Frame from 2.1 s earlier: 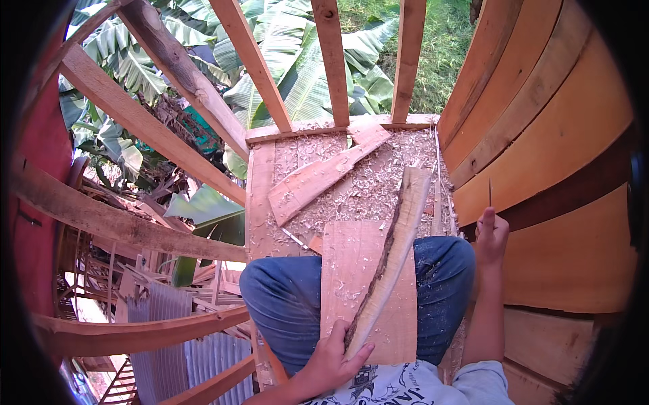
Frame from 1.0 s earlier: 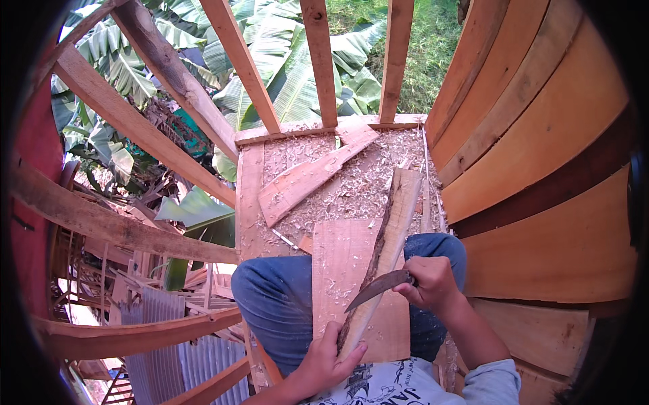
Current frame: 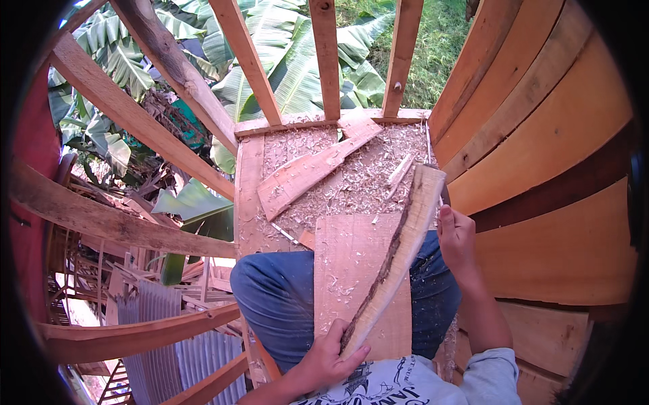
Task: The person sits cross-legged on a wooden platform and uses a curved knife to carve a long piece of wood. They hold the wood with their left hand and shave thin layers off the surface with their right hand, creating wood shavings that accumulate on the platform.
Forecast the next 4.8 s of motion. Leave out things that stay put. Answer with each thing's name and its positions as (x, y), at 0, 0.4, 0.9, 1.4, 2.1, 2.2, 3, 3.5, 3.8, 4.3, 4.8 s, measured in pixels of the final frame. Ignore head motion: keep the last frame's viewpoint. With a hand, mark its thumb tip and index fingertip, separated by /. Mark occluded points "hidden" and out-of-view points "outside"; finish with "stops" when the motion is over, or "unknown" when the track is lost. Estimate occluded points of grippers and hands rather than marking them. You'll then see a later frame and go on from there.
long piece of wood with bark edge: (399, 259) (394, 250) (406, 259) (402, 260) (386, 252) (399, 255) (397, 253) (395, 245) (386, 246) (381, 257) (378, 256)
curved knife: (441, 202) (453, 218) (412, 281) (400, 293) (422, 228) (405, 273) (423, 237) (390, 278) (396, 265) (390, 286) (406, 259)
left hand: (369, 347)/(353, 334) (366, 342)/(347, 329) (374, 348)/(355, 333) (369, 351)/(350, 335) (363, 344)/(344, 328) (368, 351)/(348, 332) (366, 342)/(347, 327) (360, 340)/(348, 322) (338, 335)/(336, 313) (335, 331)/(330, 313) (327, 330)/(324, 313)
right hand: (437, 217)/(432, 237) (447, 235)/(443, 255) (418, 288)/(445, 278) (401, 303)/(427, 287) (420, 245)/(432, 254) (406, 283)/(420, 275) (417, 253)/(415, 253) (393, 296)/(405, 291) (417, 312)/(413, 282) (416, 312)/(413, 290) (413, 296)/(416, 277)

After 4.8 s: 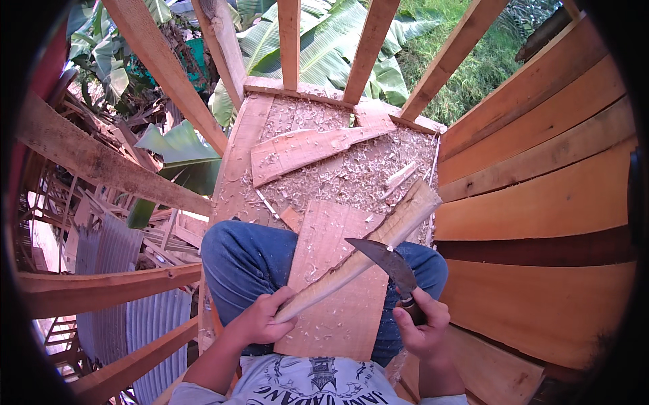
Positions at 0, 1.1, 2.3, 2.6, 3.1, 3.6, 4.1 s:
curved knife: (396, 269) (400, 269) (405, 263) (358, 287) (398, 258) (402, 252) (403, 248)
right hand: (395, 308)/(402, 290) (403, 307)/(398, 293) (397, 292)/(408, 281) (374, 313)/(375, 297) (391, 304)/(390, 287) (394, 299)/(393, 285) (397, 296)/(399, 279)

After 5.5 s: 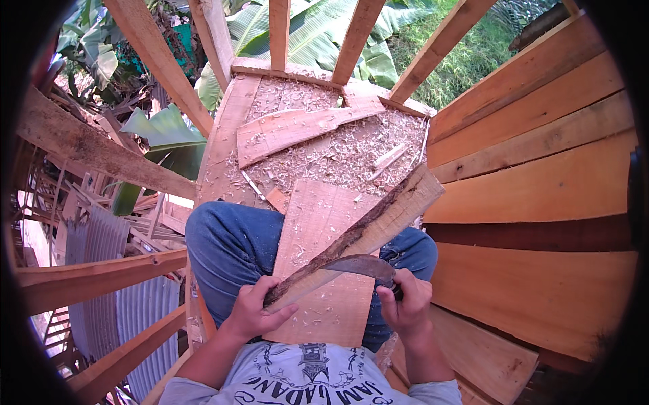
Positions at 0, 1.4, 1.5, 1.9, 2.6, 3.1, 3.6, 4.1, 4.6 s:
long piece of wood with bark edge: (357, 241) (356, 240) (350, 239) (348, 232) (332, 217) (333, 218) (328, 217) stops
curved knife: (372, 267) (408, 244) (384, 244) (379, 241) (405, 193) (360, 223) (364, 213) (355, 213) (353, 215)
left hand: (295, 307)/(280, 287) (298, 302)/(281, 284) (295, 301)/(279, 282) (294, 297)/(278, 279) (289, 291)/(275, 276) (288, 289)/(275, 274) stops
right hand: (380, 284)/(393, 281) (407, 251)/(432, 266) (381, 256)/(411, 268) (391, 244)/(418, 259) (404, 210)/(423, 229) (366, 237)/(393, 246) (367, 230)/(393, 237) (360, 227)/(386, 232) (369, 211)/(394, 221)

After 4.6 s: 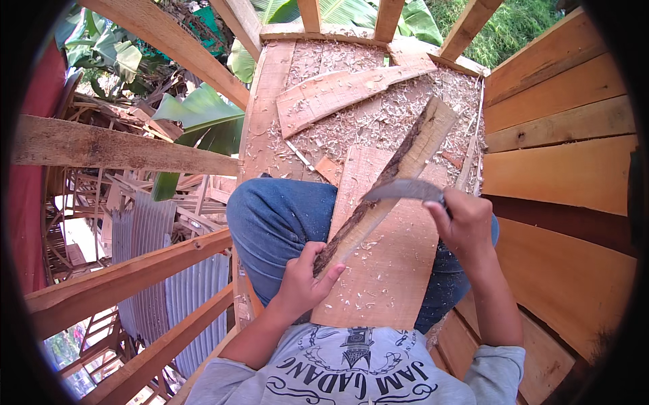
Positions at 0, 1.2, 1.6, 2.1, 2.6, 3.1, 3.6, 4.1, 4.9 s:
long piece of wood with bark edge: (388, 185) (373, 177) (367, 174) (368, 176) (369, 175) (362, 173) (366, 174) (345, 197) (391, 205)
curved knife: (416, 189) (391, 193) (372, 218) (367, 212) (371, 203) (414, 139) (418, 174) (474, 170) (399, 233)
left hand: (343, 266)/(328, 250) (334, 261)/(321, 249) (331, 262)/(318, 250) (333, 260)/(318, 250) (333, 257)/(319, 245) (333, 258)/(320, 245) (333, 260)/(320, 249) (313, 263)/(322, 268) (346, 270)/(358, 293)
right hand: (434, 186)/(460, 197) (404, 203)/(429, 207) (406, 200)/(431, 204) (395, 208)/(422, 205) (397, 198)/(425, 197) (409, 172)/(432, 179) (433, 176)/(453, 188) (466, 185)/(466, 199) (414, 242)/(432, 245)

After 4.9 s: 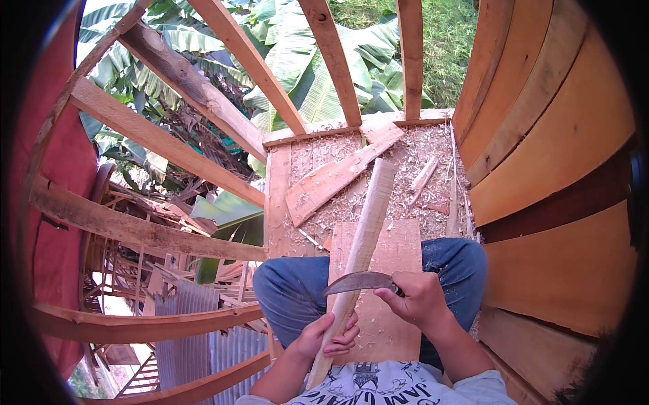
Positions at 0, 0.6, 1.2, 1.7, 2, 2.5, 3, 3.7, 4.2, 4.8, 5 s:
long piece of wood with bark edge: (358, 261) (386, 279) (376, 277) (378, 272) (380, 278) (384, 273) (392, 258) (337, 240) (303, 239) (317, 231) (318, 247)
curved knife: (370, 280) (371, 299) (413, 225) (452, 197) (466, 197) (424, 228) (451, 193) (453, 212) (450, 203) (465, 237) (468, 245)
left hand: (328, 311)/(347, 330) (343, 330)/(359, 345) (341, 331)/(357, 347) (342, 335)/(357, 348) (342, 334)/(357, 345) (366, 322)/(367, 323) (368, 316)/(369, 314) (343, 281)/(358, 277) (309, 238)/(329, 247) (332, 241)/(341, 230) (332, 246)/(341, 234)
right hand: (381, 284)/(404, 285) (391, 281)/(422, 283) (407, 248)/(432, 261) (428, 243)/(455, 253) (443, 221)/(467, 239) (414, 260)/(445, 264) (435, 224)/(455, 236) (442, 212)/(447, 224) (441, 209)/(446, 221) (473, 243)/(454, 264) (476, 255)/(455, 270)

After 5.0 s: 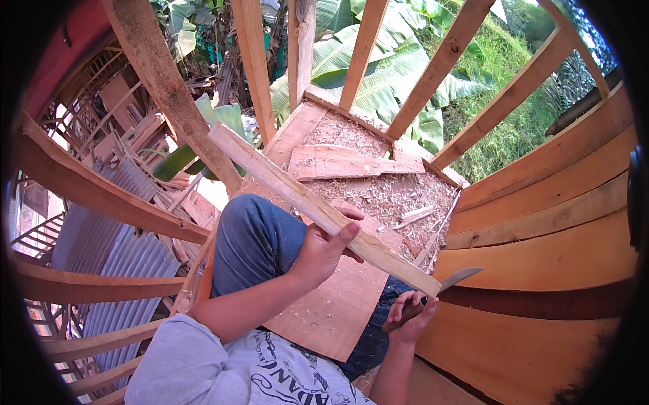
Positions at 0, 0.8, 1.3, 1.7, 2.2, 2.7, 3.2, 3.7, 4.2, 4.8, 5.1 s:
long piece of wood with bark edge: (324, 215) (328, 280) (339, 289) (344, 278) (335, 275) (335, 274) (334, 274) (333, 275) (334, 277) (339, 278) (333, 275)
curved knife: (438, 289) (450, 290) (449, 291) (356, 296) (344, 295) (404, 284) (347, 288) (441, 280) (429, 263) (344, 283) (331, 286)
left hand: (354, 223)/(359, 217) (341, 326)/(350, 312) (263, 297)/(259, 276) (282, 313)/(265, 299) (277, 317)/(260, 311) (277, 317)/(258, 311) (276, 316)/(258, 310) (275, 317)/(257, 312) (273, 318)/(256, 311) (269, 315)/(257, 308) (265, 309)/(258, 308)
right hand: (441, 300)/(415, 303) (433, 287)/(432, 288) (434, 286)/(427, 295) (357, 308)/(370, 323) (348, 308)/(364, 320) (400, 294)/(408, 312) (349, 298)/(369, 310) (433, 286)/(432, 305) (416, 275)/(419, 293) (352, 290)/(372, 302) (332, 295)/(355, 306)

